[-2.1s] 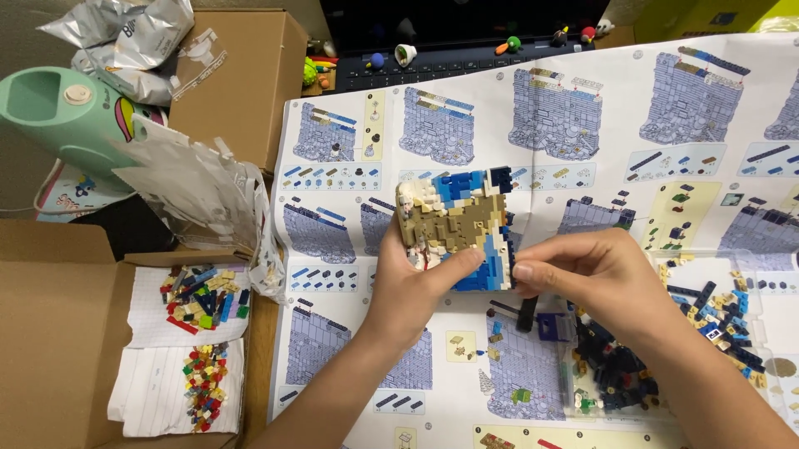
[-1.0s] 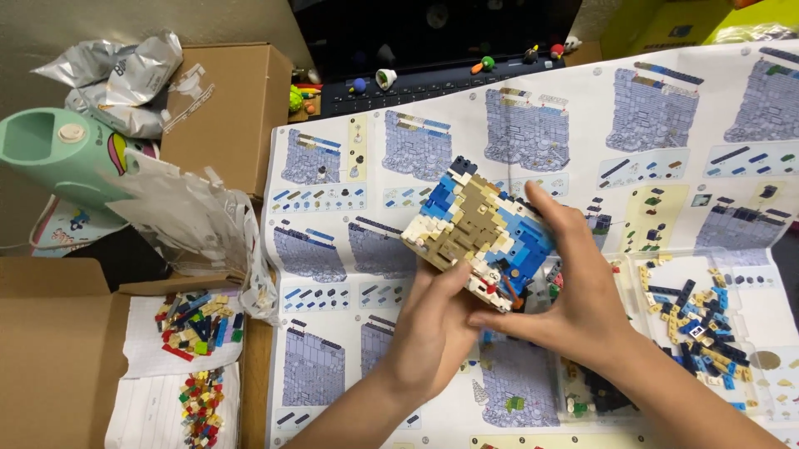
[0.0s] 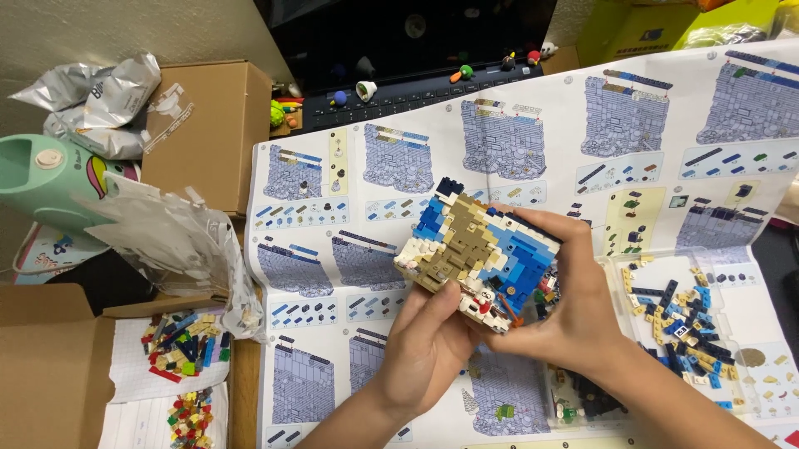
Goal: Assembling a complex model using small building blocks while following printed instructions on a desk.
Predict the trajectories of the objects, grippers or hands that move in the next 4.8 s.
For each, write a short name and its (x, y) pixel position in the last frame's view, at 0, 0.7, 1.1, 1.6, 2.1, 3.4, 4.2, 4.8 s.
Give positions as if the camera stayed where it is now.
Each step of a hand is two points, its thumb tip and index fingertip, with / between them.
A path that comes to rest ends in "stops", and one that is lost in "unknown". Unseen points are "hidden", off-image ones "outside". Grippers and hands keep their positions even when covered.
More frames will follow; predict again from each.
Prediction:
tan, blue and white block model: (478, 256) (484, 254) (475, 248) (477, 249) (458, 237) (448, 253) stops
left hand: (453, 285)/(469, 243) (457, 278)/(477, 239) (454, 277)/(460, 230) (459, 279)/(463, 230) (447, 275)/(446, 235) (446, 285)/(435, 245) stops
right hand: (481, 319)/(520, 210) (477, 315)/(524, 207) (473, 310)/(522, 192) (477, 315)/(520, 201) (489, 298)/(500, 206) (520, 260)/(505, 237) (516, 265)/(503, 239) (516, 266)/(504, 241)

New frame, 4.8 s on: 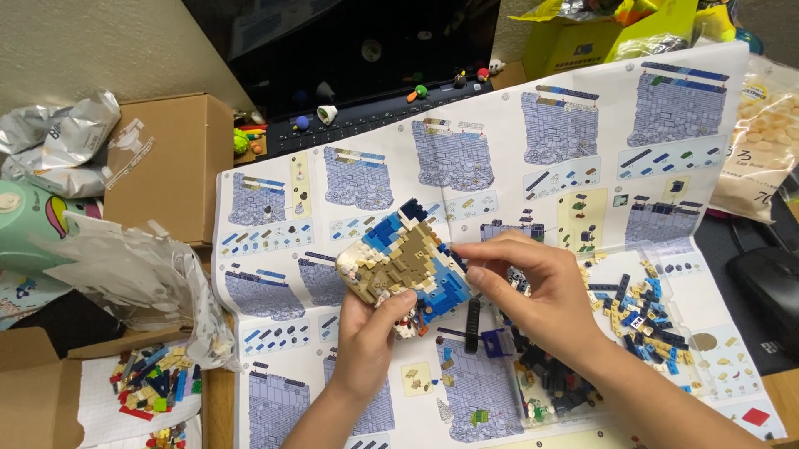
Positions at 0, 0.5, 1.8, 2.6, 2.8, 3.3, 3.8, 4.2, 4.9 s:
tan, blue and white block model: (404, 266) (373, 262) (376, 262) (406, 278) (402, 278) (397, 285) (397, 274) (396, 276) (373, 263)
tiny blue brick: (447, 353) (447, 353) (432, 367) (458, 275) (454, 274) (447, 279) (450, 273) (447, 269) (414, 251)
left hand: (412, 296)/(396, 254) (391, 279)/(368, 246) (394, 278)/(377, 249) (427, 298)/(401, 260) (425, 295)/(396, 259) (426, 300)/(391, 264) (424, 295)/(390, 248) (413, 289)/(394, 251) (389, 275)/(357, 241)
right hand: (469, 272)/(456, 248) (473, 286)/(461, 281) (430, 364)/(430, 357) (468, 281)/(459, 270) (464, 280)/(453, 272) (455, 284)/(446, 284) (459, 299)/(445, 287) (459, 284)/(450, 276) (452, 350)/(447, 345)

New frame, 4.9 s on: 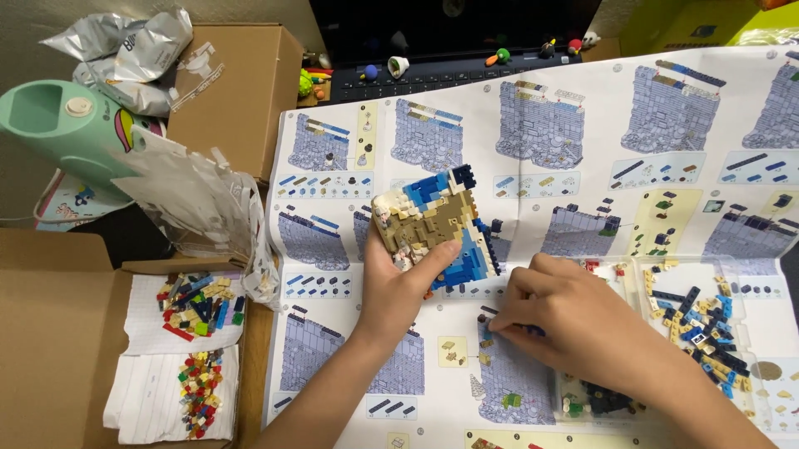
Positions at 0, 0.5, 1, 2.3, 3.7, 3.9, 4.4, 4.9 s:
tan, blue and white block model: (434, 231) (432, 232) (432, 233) (443, 237) (453, 260) (456, 260) (462, 263) (462, 265)
tiny blue brick: (487, 328) (485, 331) (486, 331) (518, 265) (508, 264) (508, 266) stops
left hand: (453, 245)/(419, 206) (453, 246)/(419, 209) (454, 246)/(420, 210) (464, 252)/(428, 214) (479, 274)/(442, 234) (483, 275)/(453, 236) (483, 277)/(459, 240) (484, 280)/(463, 240)
right hand: (497, 333)/(492, 328) (486, 334)/(491, 329) (490, 335)/(497, 328) (530, 272)/(517, 268) (518, 268)/(505, 267) (523, 268)/(507, 267) (521, 266)/(506, 273) (521, 270)/(505, 277)

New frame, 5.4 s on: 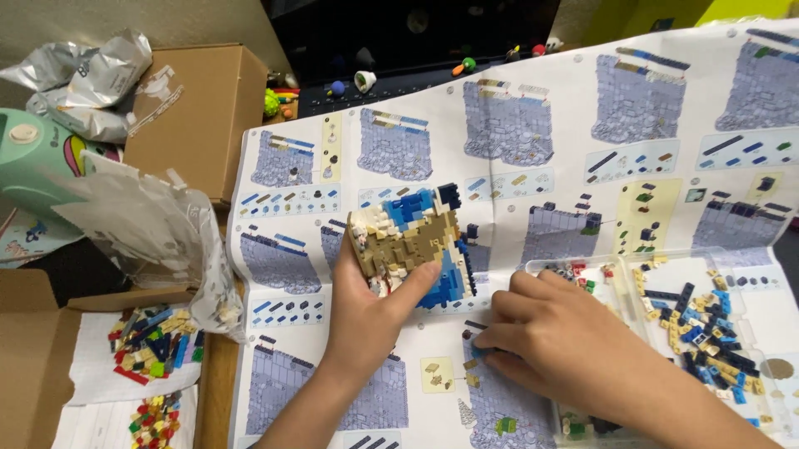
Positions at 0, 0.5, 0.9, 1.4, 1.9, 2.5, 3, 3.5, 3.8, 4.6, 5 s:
tan, blue and white block model: (411, 247) (419, 256) (418, 258) (434, 274) (439, 278) (440, 276) (445, 279) (441, 278) (441, 288) (430, 281) (410, 285)
tiny blue brick: (462, 244) (470, 259) (470, 261) (488, 276) hidden hidden hidden hidden hidden hidden hidden
tiny light blue brick: (478, 352) (477, 348) (493, 317) (507, 262) (500, 271) (502, 272) (504, 273) (500, 277) (498, 284) (496, 278) (462, 281)
left hand: (435, 264)/(405, 228) (445, 273)/(416, 235) (445, 276)/(417, 239) (462, 291)/(437, 251) (466, 297)/(439, 254) (466, 298)/(438, 253) (470, 302)/(441, 255) (465, 301)/(437, 256) (468, 309)/(436, 265) (459, 304)/(431, 260) (440, 296)/(374, 271)
right hand: (483, 360)/(482, 346) (476, 352)/(487, 346) (497, 323)/(501, 320) (511, 265)/(502, 270) (505, 272)/(496, 285) (508, 278)/(503, 285) (515, 276)/(502, 283) (504, 281)/(498, 280) (501, 291)/(490, 288) (497, 285)/(489, 285) (529, 235)/(547, 157)

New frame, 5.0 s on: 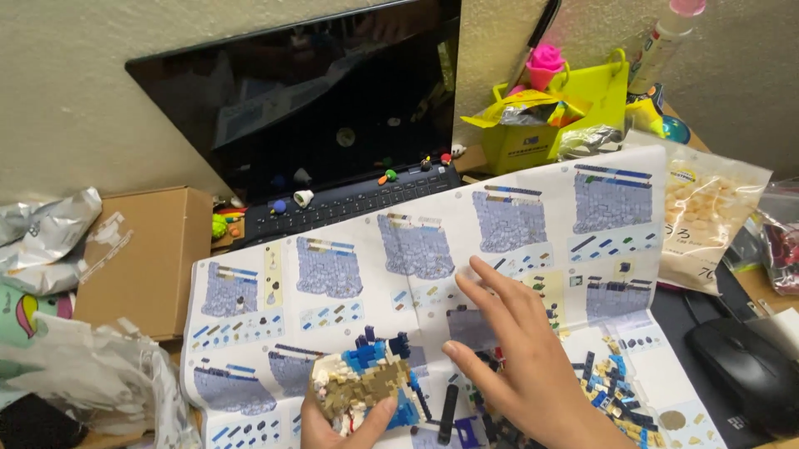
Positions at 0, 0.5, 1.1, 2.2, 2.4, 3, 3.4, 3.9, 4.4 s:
tan, blue and white block model: (367, 383) (356, 391) (354, 368) (381, 379) (390, 387) (390, 390) (392, 390) (388, 393) (383, 389)
tiny light blue brick: (411, 375) hidden hidden (424, 369) hidden hidden hidden hidden (428, 382)
tiny dark tan brick: outside outside outside (448, 345) (442, 352) (443, 356) (445, 356) (439, 361) (438, 353)
left hand: (393, 394)/(333, 372) (391, 382)/(348, 360) (378, 380)/(353, 349) (401, 399)/(378, 357) (409, 407)/(381, 364) (405, 410)/(376, 373) (407, 409)/(374, 382) (404, 414)/(376, 378) (400, 409)/(387, 371)
right hand: (449, 346)/(455, 275) (439, 355)/(460, 267) (457, 357)/(447, 335) (455, 352)/(448, 350) (448, 360)/(442, 357) (450, 366)/(443, 353) (448, 361)/(442, 356) (444, 372)/(440, 358) (445, 369)/(431, 357)

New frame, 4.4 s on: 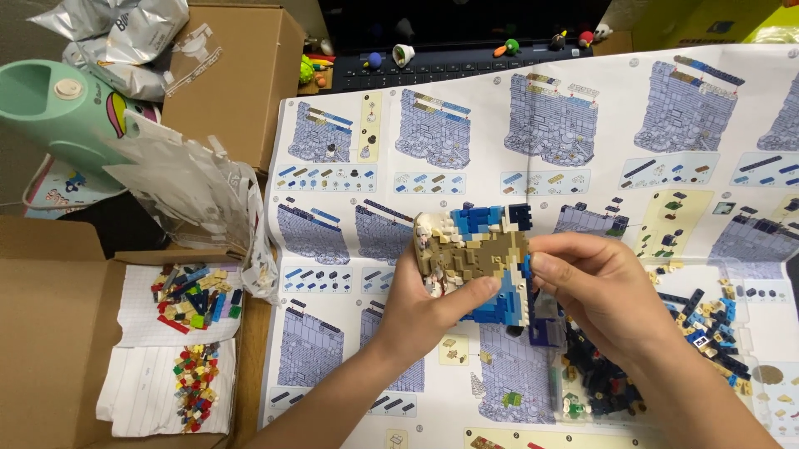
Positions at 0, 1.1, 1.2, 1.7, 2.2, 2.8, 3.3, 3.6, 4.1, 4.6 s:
tan, blue and white block model: (473, 262) (434, 228) (437, 229) (475, 261) (486, 266) (486, 266) (481, 265) (466, 270) (455, 289) (484, 262)
tiny light blue brick: (527, 264) (482, 227) (485, 228) (527, 267) hidden hidden hidden hidden hidden hidden
tiny dark tan brick: (527, 247) (478, 210) (481, 212) (524, 248) hidden hidden hidden hidden hidden hidden
tiny dark brown brick: (480, 315) (480, 315) (478, 313) (548, 242) (545, 247) (538, 253) (531, 249) (518, 262) (522, 272) (532, 251)
left hand: (493, 283)/(478, 248) (456, 242)/(429, 205) (458, 244)/(430, 206) (493, 280)/(474, 237) (501, 287)/(478, 236) (496, 286)/(479, 246) (499, 285)/(476, 243) (491, 286)/(464, 252) (471, 297)/(452, 294) (501, 279)/(478, 239)
right hand: (534, 262)/(518, 249) (481, 318)/(486, 314) (481, 317)/(481, 313) (560, 243)/(545, 248) (554, 250)/(545, 250) (547, 255)/(537, 255) (542, 256)/(529, 249) (533, 262)/(525, 248) (531, 263)/(530, 249) (544, 253)/(535, 247)

